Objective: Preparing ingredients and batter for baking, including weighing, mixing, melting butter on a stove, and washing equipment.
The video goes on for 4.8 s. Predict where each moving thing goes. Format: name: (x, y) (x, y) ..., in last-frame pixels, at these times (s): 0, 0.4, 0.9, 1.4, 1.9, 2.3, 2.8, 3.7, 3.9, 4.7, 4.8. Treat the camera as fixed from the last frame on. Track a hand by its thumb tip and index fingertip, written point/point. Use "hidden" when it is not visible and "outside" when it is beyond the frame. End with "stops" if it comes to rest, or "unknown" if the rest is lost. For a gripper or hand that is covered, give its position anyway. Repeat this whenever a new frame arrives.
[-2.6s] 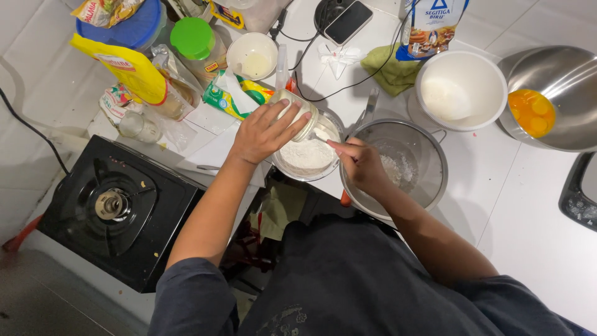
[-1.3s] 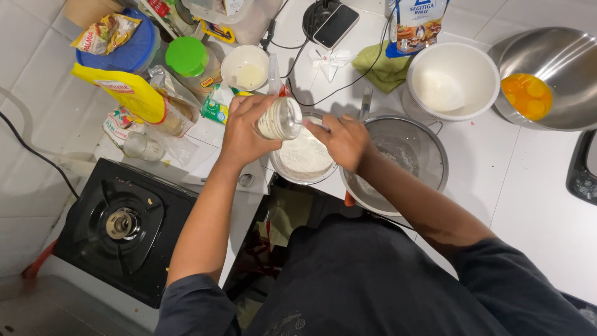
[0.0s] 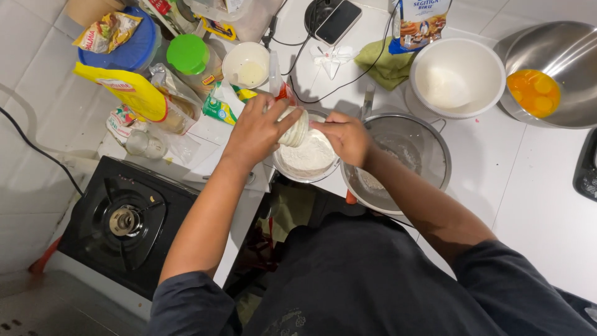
clear grinder jar: (293, 127) (297, 123) (289, 129) (278, 145) (258, 170) (365, 162) (407, 158) outside outside outside outside
flour-coated metal spoon: hidden (321, 143) (361, 127) (380, 134) (397, 140) (411, 163) (422, 166) hidden hidden hidden hidden
left hand: (276, 132)/(298, 110) (304, 121)/(307, 123) (283, 142)/(289, 114) (278, 152)/(269, 134) (282, 177)/(244, 159) (367, 179)/(354, 141) (417, 167)/(402, 138) outside outside outside outside
right hand: (326, 128)/(311, 125) (352, 150)/(333, 145) (386, 145)/(374, 136) (357, 153)/(354, 147) (418, 158)/(413, 157) (423, 182)/(419, 175) (427, 191)/(424, 183) outside outside outside outside

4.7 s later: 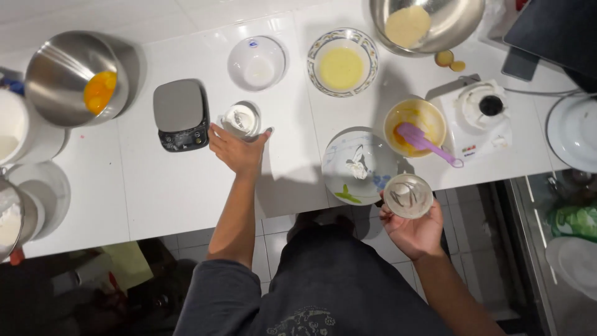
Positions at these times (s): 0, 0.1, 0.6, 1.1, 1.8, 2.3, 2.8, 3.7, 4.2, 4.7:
clear grinder jar: (408, 196) (412, 199) (411, 156) (384, 160) (370, 163) (374, 152) (373, 165) (360, 159) (353, 164) (350, 167)
white grinder blade base: (241, 119) (240, 120) (323, 151) (350, 170) (339, 171) (349, 162) (347, 166) (339, 163) (332, 163) (329, 165)
left hand: (267, 136)/(213, 124) (262, 135)/(220, 120) (331, 171)/(312, 135) (347, 173)/(348, 149) (331, 147)/(360, 152) (339, 144)/(361, 137) (338, 156)/(357, 143) (328, 153)/(344, 138) (323, 140)/(347, 142) (323, 136)/(356, 151)
right hand: (428, 195)/(399, 185) (433, 194)/(404, 185) (436, 158)/(427, 140) (379, 175)/(390, 125) (377, 183)/(370, 131) (364, 155)/(397, 139) (369, 179)/(374, 130) (356, 145)/(372, 147) (383, 176)/(345, 165) (361, 191)/(343, 140)

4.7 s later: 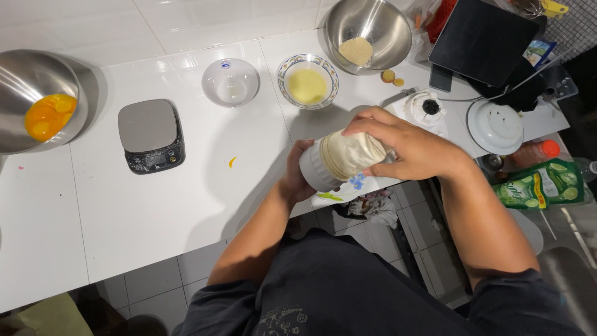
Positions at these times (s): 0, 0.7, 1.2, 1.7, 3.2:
clear grinder jar: (351, 153) (352, 158) (353, 153) (346, 158) (494, 139)
white grinder blade base: (317, 167) (320, 172) (325, 170) (322, 173) (467, 143)
left hand: (312, 138)/(342, 149) (313, 144)/(345, 151) (315, 155)/(326, 142) (310, 149)/(328, 145) (313, 189)/(293, 185)
right hand: (362, 174)/(342, 131) (362, 179)/(340, 136) (351, 145)/(369, 134) (347, 173)/(338, 129) (483, 135)/(518, 131)

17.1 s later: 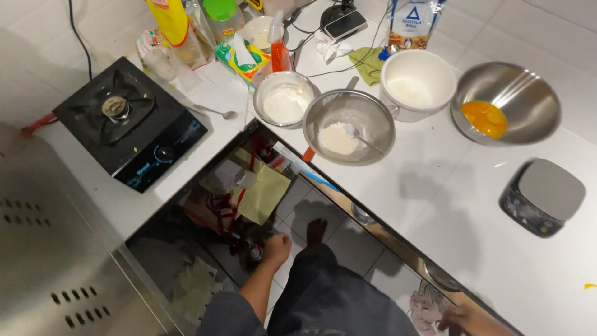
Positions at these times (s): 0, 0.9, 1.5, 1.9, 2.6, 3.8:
round metal sieve: (349, 127) (356, 154) (357, 153) (356, 150) (363, 121) (293, 98)
flour-coated metal spoon: (364, 140) (354, 141) (366, 139) (347, 148) (388, 106) (288, 98)
left hand: (290, 239)/(289, 238) (310, 139)/(311, 138) (312, 139)/(312, 140) (310, 133)/(312, 129) (307, 104)/(315, 96) (242, 103)/(247, 97)

